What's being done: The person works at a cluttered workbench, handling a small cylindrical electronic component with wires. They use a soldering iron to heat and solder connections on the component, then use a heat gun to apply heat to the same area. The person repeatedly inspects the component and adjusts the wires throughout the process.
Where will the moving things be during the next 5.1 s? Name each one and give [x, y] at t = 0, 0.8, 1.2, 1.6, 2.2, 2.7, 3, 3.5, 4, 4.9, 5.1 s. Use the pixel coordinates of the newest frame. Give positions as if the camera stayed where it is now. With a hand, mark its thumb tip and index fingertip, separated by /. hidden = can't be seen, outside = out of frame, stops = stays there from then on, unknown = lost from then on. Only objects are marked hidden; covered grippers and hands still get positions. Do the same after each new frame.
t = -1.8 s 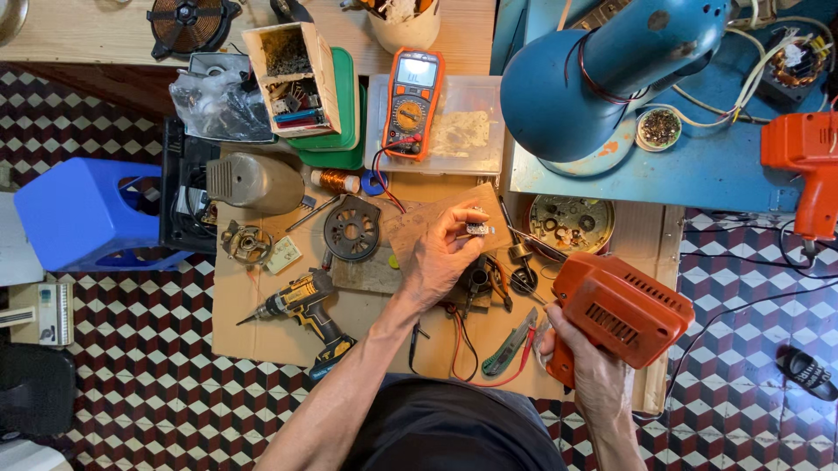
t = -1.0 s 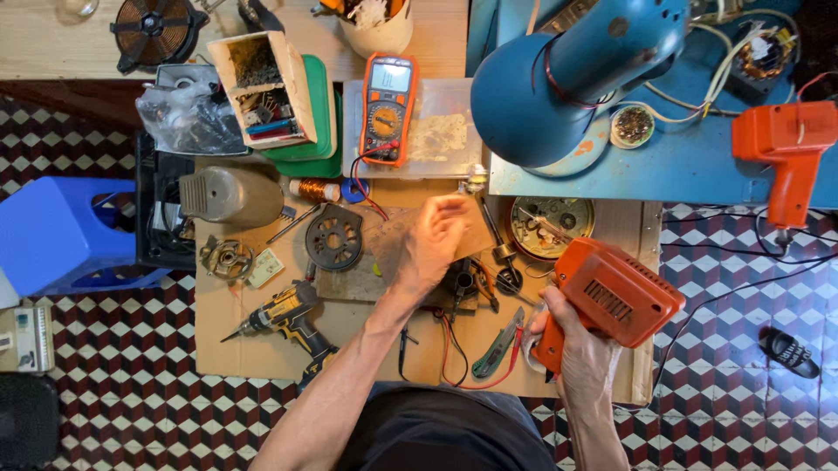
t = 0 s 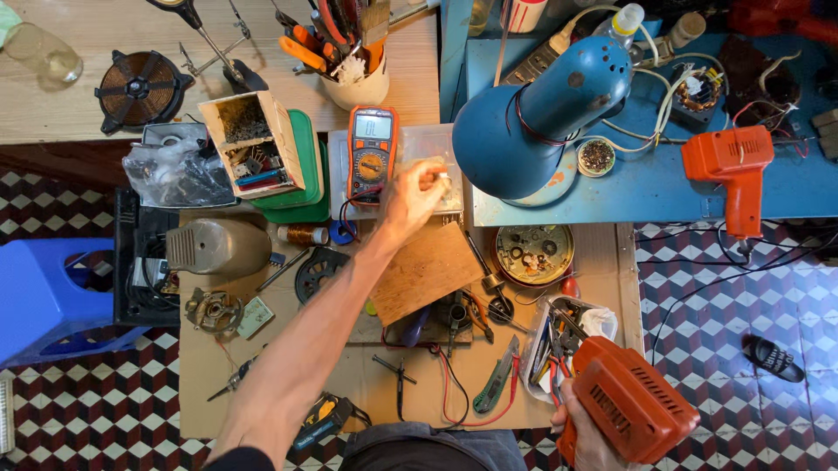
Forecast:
orange soldering gun: [628, 400] [605, 308] [586, 316] [586, 316] [599, 313] [597, 299] [596, 300] [593, 307] [595, 309] [598, 300] [599, 298]
small metal electronic component: [443, 179] [483, 231] [478, 228] [478, 228] [491, 248] [514, 274] [519, 278] [518, 287] stops
left hand: [442, 187]/[442, 176] [469, 226]/[475, 214] [466, 221]/[472, 216] [466, 226]/[472, 217] [482, 254]/[488, 236] [507, 276]/[516, 269] [517, 286]/[519, 270] [511, 298]/[513, 284] stops
right hand: [567, 386]/[581, 372] [543, 299]/[543, 292] [525, 311]/[530, 300] [524, 312]/[530, 301] [533, 303]/[541, 290] [531, 293]/[546, 279] [532, 294]/[545, 281] [529, 304]/[545, 285] [533, 304]/[544, 282] [534, 301]/[552, 281] [533, 299]/[551, 280]

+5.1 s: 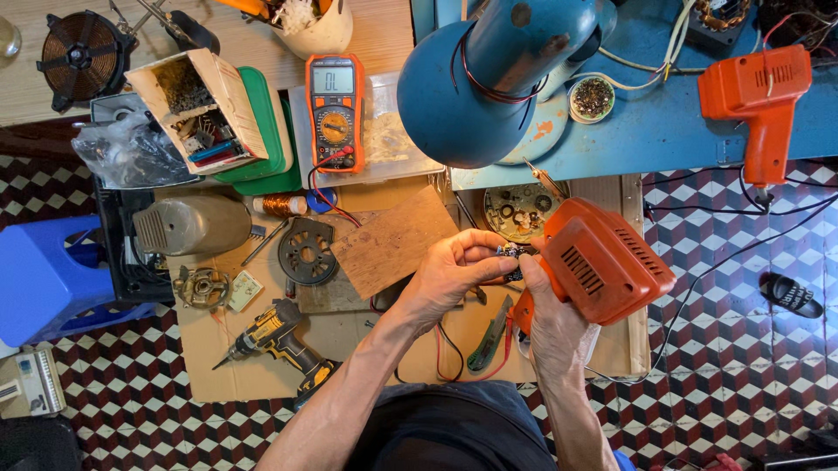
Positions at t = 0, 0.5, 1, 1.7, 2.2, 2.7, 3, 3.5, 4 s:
orange soldering gun: [604, 262] [602, 257] [598, 255] [590, 259] [590, 263] [594, 281] [594, 285] [592, 301] [581, 297]
small metal electronic component: [509, 251] [508, 249] [506, 247] [502, 257] [494, 236] [479, 216] [477, 218] [473, 222] [467, 214]
left hand: [503, 263]/[503, 249] [502, 261]/[507, 241] [498, 254]/[511, 241] [491, 250]/[508, 241] [490, 244]/[497, 221] [478, 233]/[481, 204] [476, 233]/[479, 204] [468, 226]/[469, 204] [457, 220]/[458, 199]
right hand: [528, 267]/[549, 243] [526, 262]/[546, 240] [523, 261]/[539, 241] [518, 263]/[535, 240] [520, 266]/[536, 246] [522, 283]/[540, 261] [524, 288]/[543, 262] [523, 302]/[535, 276] [514, 306]/[524, 281]

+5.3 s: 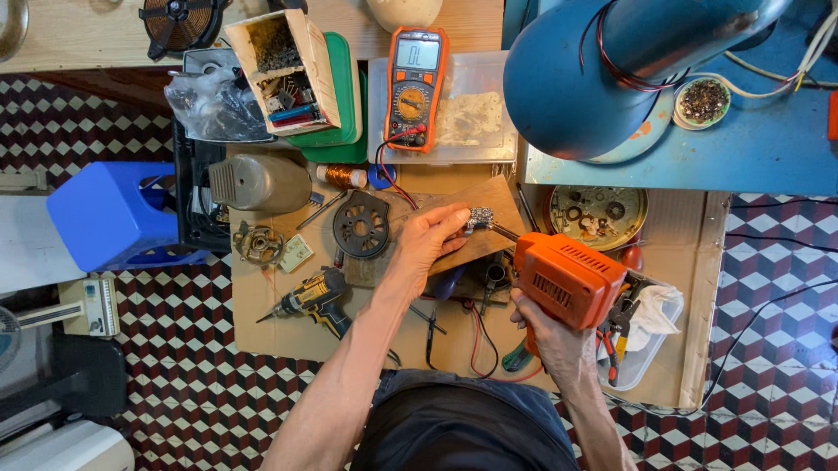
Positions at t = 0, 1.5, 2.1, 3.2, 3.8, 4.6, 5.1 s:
orange soldering gun: [567, 280] [573, 273] [576, 270] [577, 267] [578, 264] [824, 190] [811, 184]
small metal electronic component: [479, 218] [480, 217] [477, 219] [476, 219] [478, 217] [489, 210] [490, 205]
left hand: [461, 215]/[467, 209] [466, 228]/[472, 205] [465, 231]/[471, 210] [466, 221]/[475, 208] [466, 221]/[476, 207] [479, 217]/[488, 202] [477, 210]/[486, 196]
right hand: [519, 295]/[521, 289] [524, 292]/[527, 286] [528, 291]/[531, 284] [528, 290]/[531, 287] [530, 288]/[533, 283] [724, 191]/[730, 194] [720, 183]/[717, 191]

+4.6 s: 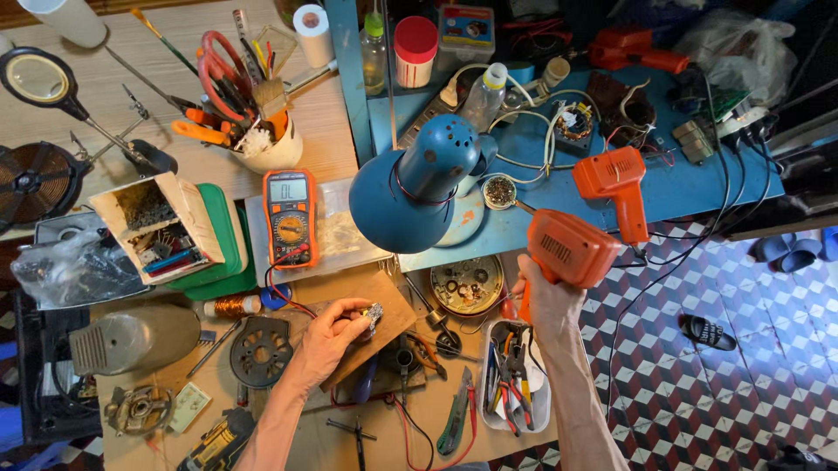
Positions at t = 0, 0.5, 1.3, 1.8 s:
right hand: [523, 260]/[528, 261] [519, 256]/[521, 261] [521, 258]/[524, 257] [523, 251]/[530, 244]

